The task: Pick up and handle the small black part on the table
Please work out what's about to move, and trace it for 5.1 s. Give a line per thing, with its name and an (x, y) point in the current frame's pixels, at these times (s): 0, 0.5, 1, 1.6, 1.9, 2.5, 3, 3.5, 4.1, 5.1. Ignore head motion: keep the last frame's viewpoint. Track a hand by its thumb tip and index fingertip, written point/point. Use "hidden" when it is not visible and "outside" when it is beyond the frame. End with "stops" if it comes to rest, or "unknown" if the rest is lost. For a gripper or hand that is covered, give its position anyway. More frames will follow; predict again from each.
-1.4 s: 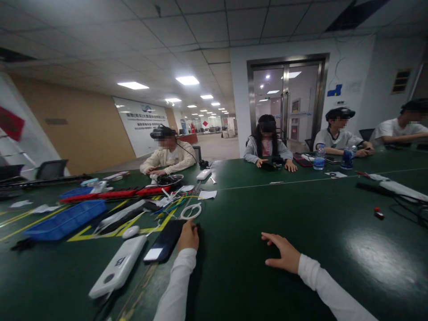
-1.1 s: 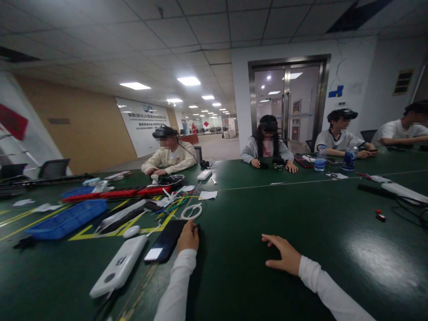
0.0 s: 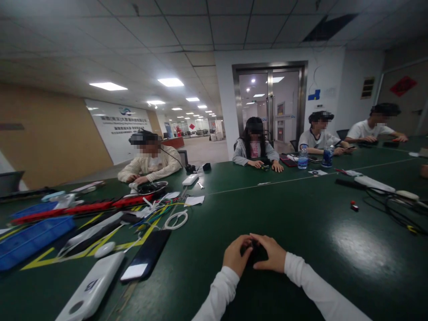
small black part: (255, 252) (256, 252) (256, 250) (183, 242) (183, 242) hidden hidden hidden (254, 250) (188, 240)
tiny metal piece: hidden (224, 227) hidden hidden hidden hidden hidden hidden (248, 239) hidden
left hand: (248, 250)/(251, 238) (226, 232)/(221, 224) (247, 252)/(254, 239) (180, 240)/(177, 232) (181, 241)/(179, 232) (183, 241)/(185, 231) (186, 243)/(190, 235) (238, 246)/(240, 234) (246, 245)/(245, 232) (184, 237)/(183, 229)

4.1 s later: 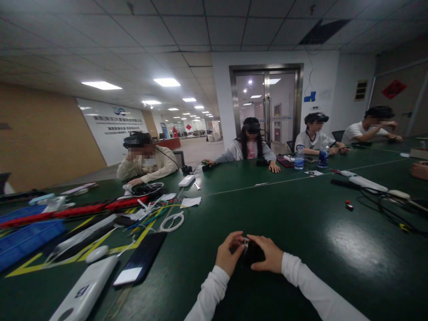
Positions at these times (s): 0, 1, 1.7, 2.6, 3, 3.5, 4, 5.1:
small black part: (251, 251) (184, 242) (186, 243) (228, 249) (252, 253) (253, 253) (190, 240) (180, 245)
left hand: (243, 246)/(243, 233) (180, 240)/(179, 232) (182, 240)/(179, 233) (214, 241)/(215, 234) (245, 248)/(245, 236) (246, 251)/(248, 237) (189, 240)/(189, 228) (179, 244)/(178, 235)

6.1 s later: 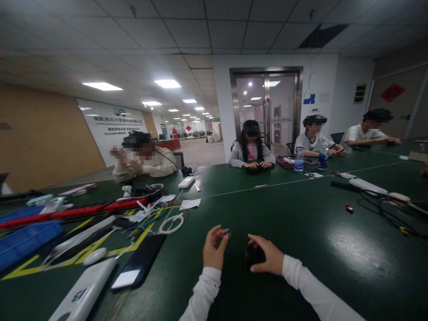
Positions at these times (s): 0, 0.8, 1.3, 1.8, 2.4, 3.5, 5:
small black part: (254, 255) (200, 241) (173, 250) stops
left hand: (227, 236)/(222, 227) (197, 244)/(200, 231) (170, 248)/(167, 237) (169, 247)/(166, 237) (169, 246)/(166, 237) (169, 245)/(171, 237) (172, 247)/(173, 240)
right hand: (253, 272)/(250, 235) (255, 271)/(251, 237) (255, 271)/(251, 238) (255, 270)/(251, 239) (255, 271)/(250, 240) (255, 270)/(249, 242) (256, 269)/(250, 244)

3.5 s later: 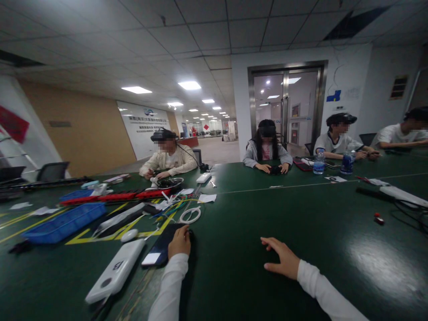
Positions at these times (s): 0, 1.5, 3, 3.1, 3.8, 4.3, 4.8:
small black part: (191, 234) (190, 236) (269, 254) (270, 255) (192, 236) stops
left hand: (187, 232)/(189, 225) (189, 234)/(191, 228) (260, 253)/(265, 240) (265, 259)/(272, 245) (188, 233)/(186, 225) (189, 236)/(189, 226) (190, 236)/(191, 227)

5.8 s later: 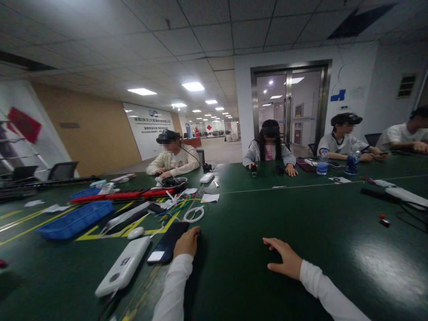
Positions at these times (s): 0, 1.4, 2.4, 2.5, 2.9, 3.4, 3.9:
small black part: (199, 235) (266, 252) (198, 235) (198, 235) stops
left hand: (195, 236)/(200, 228) (258, 251)/(264, 237) (194, 232)/(187, 223) (195, 231)/(188, 222) (196, 231)/(190, 222) (196, 229)/(189, 222) (197, 228)/(189, 221)

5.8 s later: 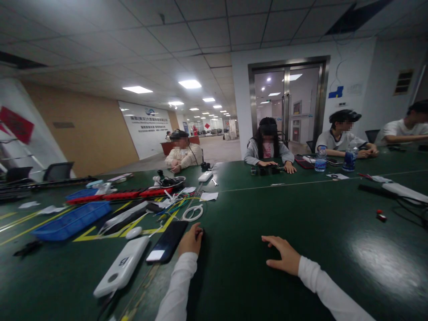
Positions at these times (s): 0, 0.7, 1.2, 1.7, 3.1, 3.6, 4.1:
small black part: (201, 233) (267, 252) (269, 250) (242, 235) (197, 230) stops
left hand: (201, 233)/(201, 224) (246, 235)/(244, 222) (260, 254)/(269, 239) (227, 232)/(228, 219) (193, 229)/(191, 220) (195, 230)/(193, 221) (194, 231)/(197, 226)

